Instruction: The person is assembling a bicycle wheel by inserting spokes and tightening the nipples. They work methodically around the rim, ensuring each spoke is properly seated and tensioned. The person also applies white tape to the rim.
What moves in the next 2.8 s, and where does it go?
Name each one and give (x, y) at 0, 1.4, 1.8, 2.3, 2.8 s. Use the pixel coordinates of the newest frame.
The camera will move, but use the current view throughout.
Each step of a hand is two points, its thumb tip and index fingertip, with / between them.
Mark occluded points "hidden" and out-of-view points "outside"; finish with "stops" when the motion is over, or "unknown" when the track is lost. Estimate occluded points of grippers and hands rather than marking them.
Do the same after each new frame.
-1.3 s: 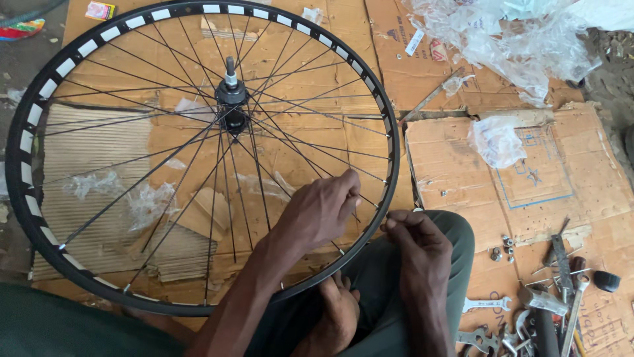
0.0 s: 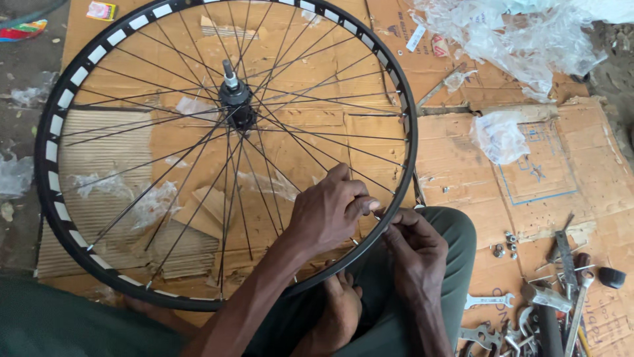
black spoked bicycle wheel: (233, 129) (233, 130) (236, 131) (239, 130) (250, 131)
left hand: (374, 204)/(361, 203) (377, 213)/(368, 208) (377, 211)/(368, 210) (382, 209)/(369, 218) (168, 31)/(163, 24)
right hand: (385, 227)/(387, 220) (388, 227)/(391, 214) (386, 227)/(391, 212) (389, 230)/(396, 215) (400, 232)/(399, 222)

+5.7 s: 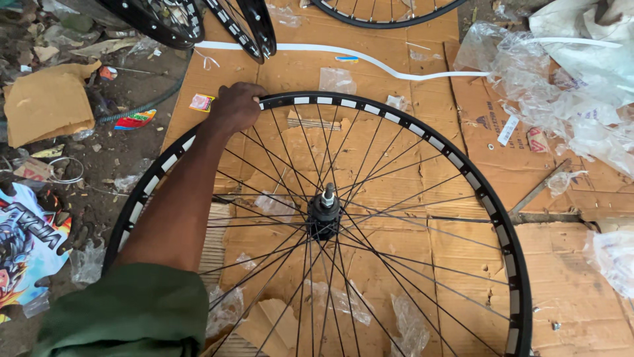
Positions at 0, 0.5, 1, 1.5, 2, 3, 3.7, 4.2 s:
black spoked bicycle wheel: (322, 228) (322, 229) (323, 233) (319, 230) (328, 250) (322, 241) (313, 263) (314, 266)
left hand: (255, 103)/(265, 98) (267, 98)/(276, 91) (285, 103)/(294, 97) (302, 113)/(305, 112) outside/(481, 353) (331, 233)/(305, 213) (304, 263)/(303, 266) (294, 269)/(291, 259)

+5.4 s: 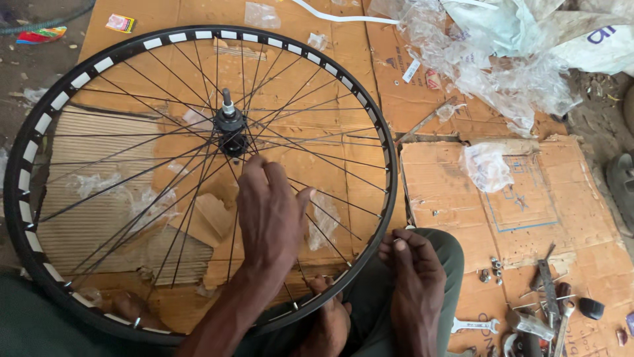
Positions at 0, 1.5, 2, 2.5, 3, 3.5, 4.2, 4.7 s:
left hand: (311, 191)/(281, 173) (369, 233)/(354, 218) (368, 229)/(366, 211) (366, 232)/(370, 204) (370, 231)/(373, 207) (379, 183)/(372, 175) (352, 224)/(354, 219) (350, 234)/(352, 229)
right hand: (398, 242)/(394, 235) (381, 250)/(383, 239) (377, 250)/(379, 240) (377, 250)/(380, 242) (379, 249)/(381, 240) (438, 216)/(444, 206) (424, 210)/(426, 205) (467, 235)/(461, 225)

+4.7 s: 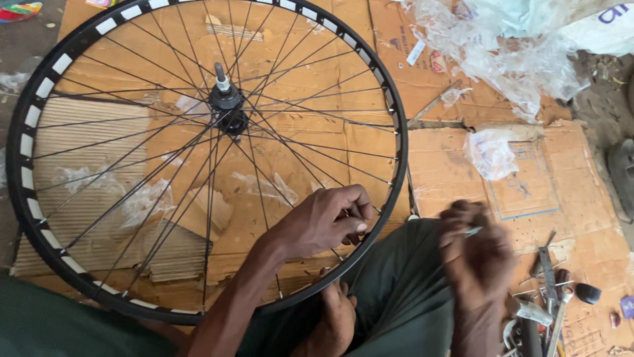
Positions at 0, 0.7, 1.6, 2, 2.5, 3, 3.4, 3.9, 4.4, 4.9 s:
black spoked bicycle wheel: (220, 135) (224, 137) (224, 138) (225, 131) (231, 128) (231, 128) (231, 126) (232, 132) (228, 125) (236, 128)
left hand: (361, 223)/(362, 218) (361, 223)/(356, 215) (362, 225)/(357, 216) (365, 213)/(355, 216) (370, 216)/(359, 217) (375, 209)/(360, 214) (375, 207)/(362, 212) (377, 207)/(368, 209) (226, 176)/(197, 140) (282, 177)/(272, 154)
right hand: (482, 223)/(476, 213) (375, 253)/(380, 250) (371, 243)/(376, 238) (379, 239)/(379, 227) (380, 235)/(383, 222) (379, 234)/(382, 222) (380, 233)/(383, 223) (380, 232)/(383, 222) (397, 247)/(393, 234) (377, 235)/(376, 238)

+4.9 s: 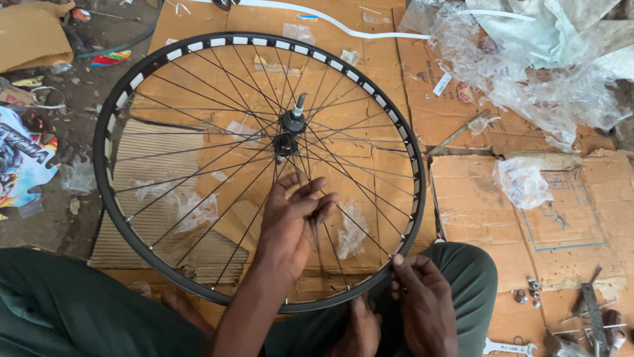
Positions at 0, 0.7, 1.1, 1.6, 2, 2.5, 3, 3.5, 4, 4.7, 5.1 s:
left hand: (313, 199)/(305, 178) (367, 209)/(348, 198) (385, 234)/(385, 221) (387, 235)/(381, 223) (385, 234)/(379, 223) (392, 233)/(380, 220) (394, 233)/(395, 213) (398, 231)/(399, 210) (393, 225)/(379, 225) (413, 204)/(401, 210) (383, 195)/(376, 183)
right hand: (400, 259)/(399, 263) (431, 226)/(426, 229) (413, 256)/(413, 246) (400, 264)/(405, 262) (398, 258)/(406, 256) (405, 254)/(406, 245) (406, 254)/(409, 244) (404, 252)/(408, 244) (406, 251)/(409, 242) (416, 237)/(419, 225) (432, 236)/(430, 231)

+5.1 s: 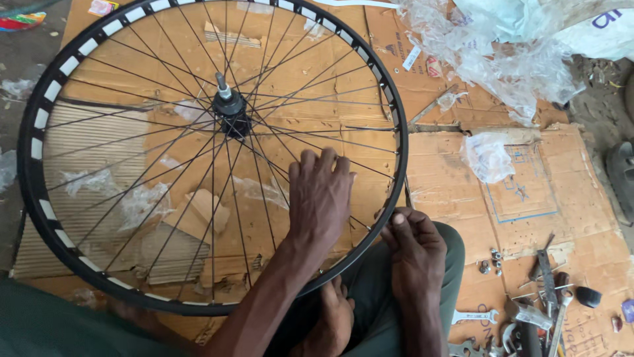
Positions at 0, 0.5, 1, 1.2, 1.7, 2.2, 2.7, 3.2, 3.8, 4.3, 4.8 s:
black spoked bicycle wheel: (224, 134) (221, 138) (222, 136) (223, 137) (222, 138) (223, 137) (225, 141) (220, 140) (225, 128) (223, 121) (226, 118)
left hand: (351, 179)/(343, 167) (372, 196)/(374, 191) (381, 203)/(382, 192) (382, 204)/(380, 193) (381, 202)/(377, 193) (383, 204)/(377, 192) (382, 204)/(377, 186) (383, 197)/(379, 180) (391, 173)/(393, 156) (402, 159)/(400, 143) (376, 166)/(377, 139)
right hand: (402, 219)/(400, 214) (405, 217)/(402, 210) (405, 217)/(405, 206) (396, 215)/(400, 208) (394, 220)/(400, 219) (391, 218)/(400, 215) (391, 214)/(393, 203) (393, 211)/(395, 204) (331, 265)/(324, 256) (336, 272)/(323, 257) (392, 196)/(388, 192)

